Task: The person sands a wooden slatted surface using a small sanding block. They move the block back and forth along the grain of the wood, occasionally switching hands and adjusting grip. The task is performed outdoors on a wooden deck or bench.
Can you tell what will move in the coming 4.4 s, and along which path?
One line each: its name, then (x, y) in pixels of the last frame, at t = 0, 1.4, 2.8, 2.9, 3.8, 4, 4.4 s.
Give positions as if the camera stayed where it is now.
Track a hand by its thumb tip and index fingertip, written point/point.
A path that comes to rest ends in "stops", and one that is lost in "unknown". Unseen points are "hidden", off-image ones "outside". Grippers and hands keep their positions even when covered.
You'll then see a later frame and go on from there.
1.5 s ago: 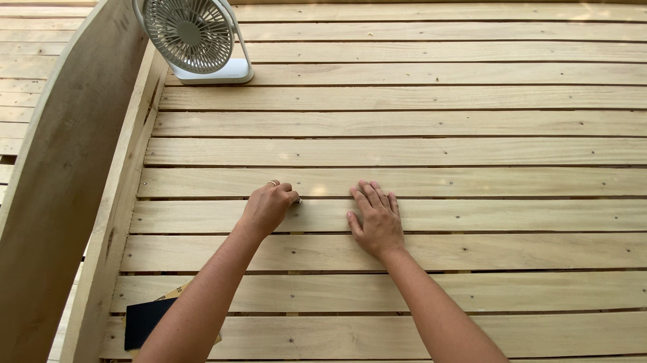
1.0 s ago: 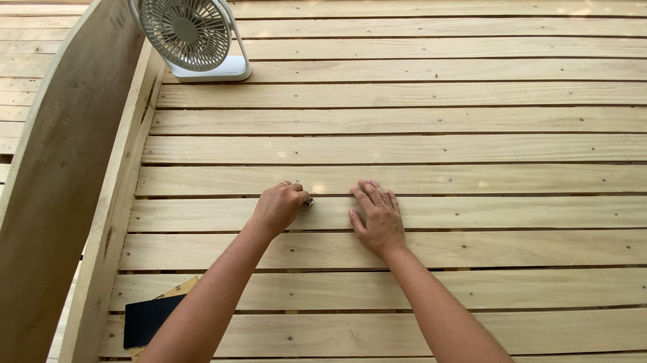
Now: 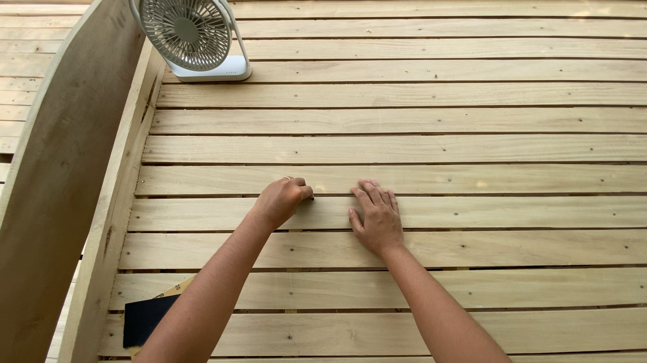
small folded black sandpaper: (309, 197) (281, 194) (288, 193) (288, 195) (286, 196) (306, 199) (307, 196)
left hand: (294, 192)/(302, 194) (270, 193)/(276, 194) (275, 189)/(284, 192) (275, 190)/(284, 193) (279, 192)/(285, 197) (292, 195)/(300, 197) (294, 192)/(304, 195)

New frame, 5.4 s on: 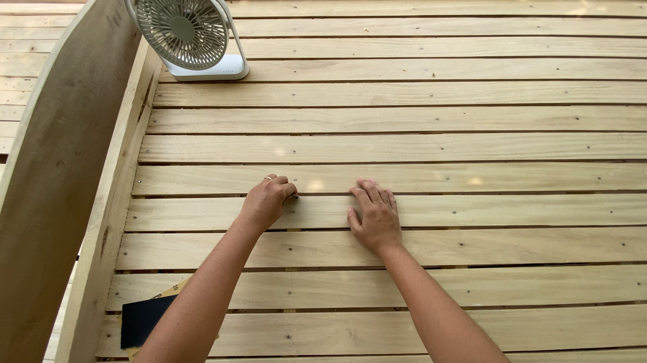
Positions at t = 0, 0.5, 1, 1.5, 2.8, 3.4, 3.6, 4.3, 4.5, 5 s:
small folded black sandpaper: (293, 197) (304, 196) (296, 196) (310, 196) (265, 200) (330, 232) (364, 223) (419, 215) (534, 213) (540, 206)
left hand: (285, 192)/(293, 193) (290, 192)/(299, 194) (289, 194)/(296, 196) (295, 191)/(301, 194) (256, 197)/(263, 200) (308, 222)/(323, 213) (345, 219)/(358, 216) (377, 220)/(368, 198) (380, 222)/(368, 199) (382, 225)/(367, 200)
right hand: (352, 209)/(354, 191) (351, 209)/(352, 190) (352, 210)/(353, 191) (353, 210)/(354, 191) (352, 209)/(355, 191) (339, 251)/(338, 221) (374, 231)/(368, 214) (416, 236)/(416, 213) (515, 211)/(530, 198) (527, 209)/(538, 192)

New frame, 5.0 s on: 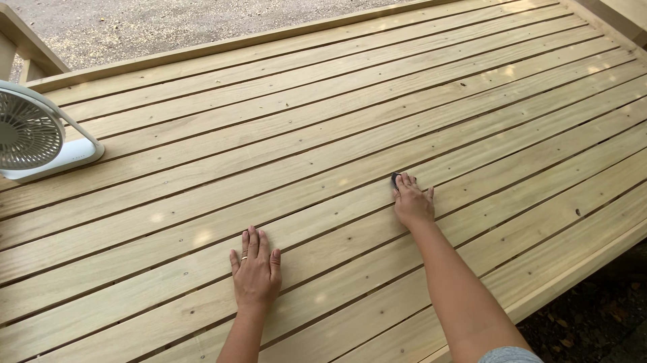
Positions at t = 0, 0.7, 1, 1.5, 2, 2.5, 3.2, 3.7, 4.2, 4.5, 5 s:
small folded black sandpaper: (400, 183) (383, 188) (321, 189) (327, 198) (323, 200) (357, 178) (343, 199) (336, 197) (345, 197) (341, 204) (349, 209)
left hand: (276, 250)/(259, 231) (314, 224)/(288, 210) (310, 225)/(286, 210) (309, 225)/(287, 211) (308, 226)/(287, 211) (309, 226)/(287, 211) (309, 225)/(287, 211) (311, 224)/(287, 210) (312, 230)/(292, 217) (355, 279)/(324, 271) (355, 281)/(325, 272)
right hand: (392, 188)/(396, 172) (378, 201)/(372, 183) (321, 206)/(312, 189) (329, 215)/(319, 198) (332, 207)/(318, 199) (368, 189)/(355, 178) (341, 211)/(329, 203) (336, 214)/(323, 204) (351, 216)/(335, 207) (347, 223)/(332, 215) (357, 226)/(339, 218)

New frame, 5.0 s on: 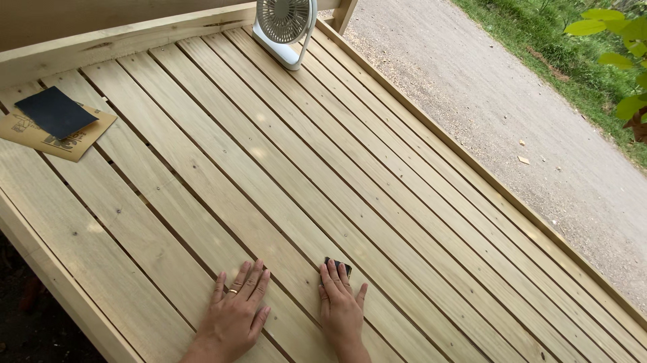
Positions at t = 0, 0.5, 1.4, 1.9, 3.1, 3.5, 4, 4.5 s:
small folded black sandpaper: (337, 270) (342, 276) (298, 346) (278, 337) (319, 266) (297, 297) (264, 325) (263, 334)
left hand: (267, 306)/(265, 268) (265, 305)/(267, 269) (252, 304)/(255, 268) (234, 278)/(234, 248) (239, 275)/(244, 246) stops
right hand: (323, 287)/(323, 265) (315, 292)/(319, 270) outside/(281, 355) outside/(261, 339) (315, 270)/(349, 269) (299, 296)/(305, 287) (271, 328)/(258, 295) (260, 328)/(267, 330)

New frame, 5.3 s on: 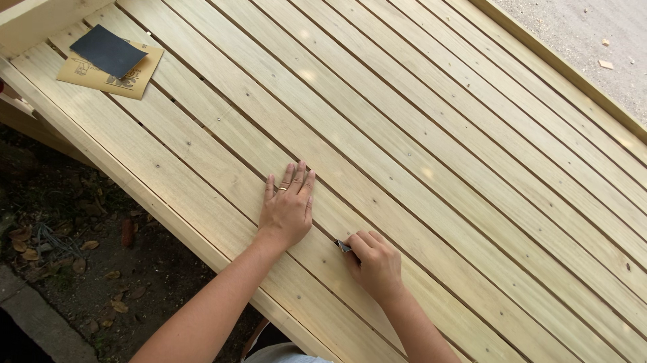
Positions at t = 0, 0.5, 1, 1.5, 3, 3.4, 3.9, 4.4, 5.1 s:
small folded black sandpaper: (347, 249) (351, 250) (326, 227) (320, 221) (318, 220) (317, 218) (297, 200) stops
left hand: (307, 197)/(309, 170) (293, 183)/(289, 154) (292, 181)/(292, 153) (290, 180)/(292, 152) (289, 181)/(292, 153) (257, 161)/(253, 131) stops
right hand: (341, 242)/(346, 245) (348, 246)/(352, 250) (321, 223)/(324, 224) (317, 221)/(321, 222) (312, 217)/(323, 222) (311, 216)/(323, 221) (288, 199)/(301, 202) (290, 200)/(305, 203) (293, 201)/(306, 206)

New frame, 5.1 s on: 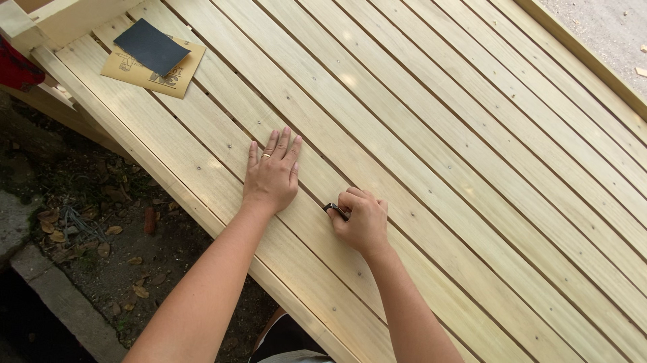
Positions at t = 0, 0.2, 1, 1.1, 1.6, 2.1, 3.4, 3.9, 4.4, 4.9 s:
small folded black sandpaper: (337, 211) (330, 207) (340, 212) (353, 209) (359, 227) (313, 204) (323, 226) (357, 267) (360, 271) (368, 258)
left hand: (295, 163)/(297, 136) (294, 163)/(298, 136) (294, 163)/(298, 136) (294, 163)/(299, 136) (294, 163)/(298, 136) (294, 163)/(297, 136) (296, 163)/(300, 134) (298, 244)/(300, 213) (305, 255)/(304, 225) (302, 254)/(302, 224)
right hand: (330, 211)/(344, 217) (327, 207)/(342, 213) (332, 211)/(351, 218) (355, 195)/(370, 208) (352, 230)/(376, 204) (294, 239)/(309, 195) (319, 249)/(317, 219) (353, 294)/(355, 259) (359, 297)/(356, 272) (375, 288)/(366, 263)

